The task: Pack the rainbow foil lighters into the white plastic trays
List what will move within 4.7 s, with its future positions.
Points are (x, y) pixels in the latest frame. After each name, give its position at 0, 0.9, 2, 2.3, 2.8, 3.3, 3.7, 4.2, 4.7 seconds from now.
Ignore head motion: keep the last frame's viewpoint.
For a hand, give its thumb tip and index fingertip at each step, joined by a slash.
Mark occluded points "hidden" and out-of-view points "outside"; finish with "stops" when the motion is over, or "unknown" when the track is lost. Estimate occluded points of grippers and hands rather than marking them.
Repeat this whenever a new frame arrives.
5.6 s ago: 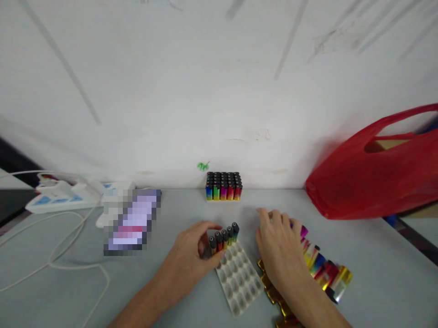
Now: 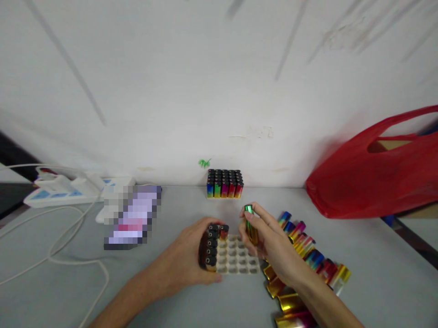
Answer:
green-gold foil lighter: (250, 224) (263, 229) (259, 229) (256, 228) (239, 222) (228, 239) (226, 240) stops
right hand: (244, 211)/(241, 221) (252, 213)/(269, 243) (251, 218)/(265, 245) (249, 212)/(262, 245) (236, 223)/(229, 224) (226, 245)/(220, 232) (224, 247)/(216, 233) (225, 244)/(215, 234) (226, 249)/(214, 238)

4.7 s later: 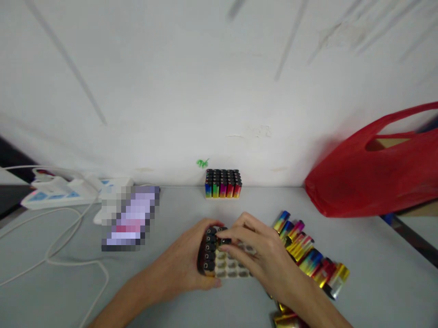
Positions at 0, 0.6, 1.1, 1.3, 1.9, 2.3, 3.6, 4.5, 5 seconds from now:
blue-gold foil lighter: (281, 220) (282, 215) (263, 206) (264, 207) (256, 224) (258, 228) (255, 231) (223, 251) (224, 249)
right hand: (224, 250)/(212, 239) (275, 206)/(289, 209) (262, 207)/(267, 211) (257, 202)/(257, 212) (254, 207)/(261, 238) (254, 212)/(264, 243) (248, 219)/(260, 247) (217, 263)/(210, 249) (222, 257)/(215, 254)

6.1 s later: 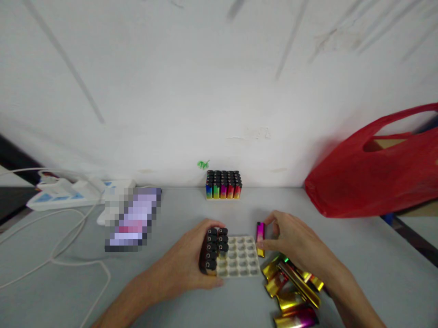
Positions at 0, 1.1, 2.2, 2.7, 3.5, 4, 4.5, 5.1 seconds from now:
magenta-gold foil lighter: (261, 239) (254, 215) (264, 226) (260, 228) (261, 227) (261, 226) (247, 247) (229, 265)
left hand: (219, 284)/(227, 234) (220, 285)/(227, 234) (222, 283)/(227, 232) (221, 283)/(227, 232) (220, 286)/(227, 223) (221, 286)/(226, 218) stops
right hand: (260, 241)/(266, 229) (255, 221)/(251, 220) (259, 204)/(271, 239) (252, 220)/(267, 243) (254, 213)/(267, 240) (254, 210)/(266, 240) (238, 238)/(232, 237) (223, 280)/(218, 268)

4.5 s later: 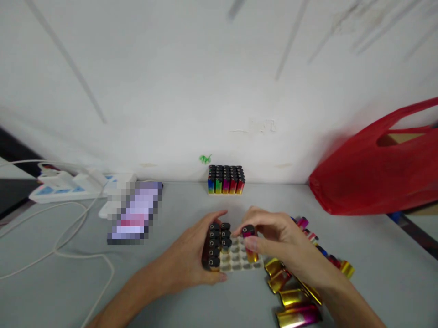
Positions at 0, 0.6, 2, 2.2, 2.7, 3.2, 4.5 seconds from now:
magenta-gold foil lighter: (250, 243) (231, 261) (227, 264) stops
magenta-gold foil lighter: (302, 223) (302, 223) (282, 225) (277, 216) (258, 221) (253, 223) (263, 227)
right hand: (241, 234)/(235, 233) (226, 276)/(220, 264) (278, 202)/(284, 217) (274, 193)/(275, 211) (254, 203)/(246, 223) (249, 205)/(250, 230) (257, 206)/(270, 241)

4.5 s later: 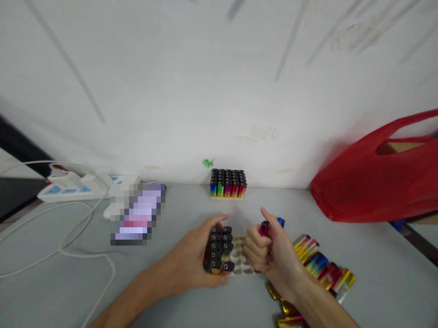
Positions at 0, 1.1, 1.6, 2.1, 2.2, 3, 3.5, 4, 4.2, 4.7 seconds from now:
magenta-gold foil lighter: (264, 231) (249, 237) (233, 250) (228, 253) stops
blue-gold foil lighter: (281, 223) (281, 223) (281, 223) (281, 223) (281, 223) (278, 233) (275, 216) (264, 222) (266, 223) (273, 226)
left hand: (225, 282)/(230, 219) (226, 283)/(230, 219) (226, 283)/(230, 220) (226, 281)/(229, 219) (227, 282)/(229, 219) (225, 283)/(229, 214) (228, 279)/(224, 204) (233, 295)/(226, 209) (237, 297)/(229, 210) (230, 283)/(228, 208)
right hand: (259, 209)/(271, 245) (247, 220)/(237, 228) (228, 259)/(226, 247) (228, 264)/(221, 254) (229, 263)/(220, 253) (279, 213)/(288, 223) (268, 201)/(274, 210) (262, 204)/(260, 233) (262, 203)/(266, 237) (269, 202)/(277, 239)

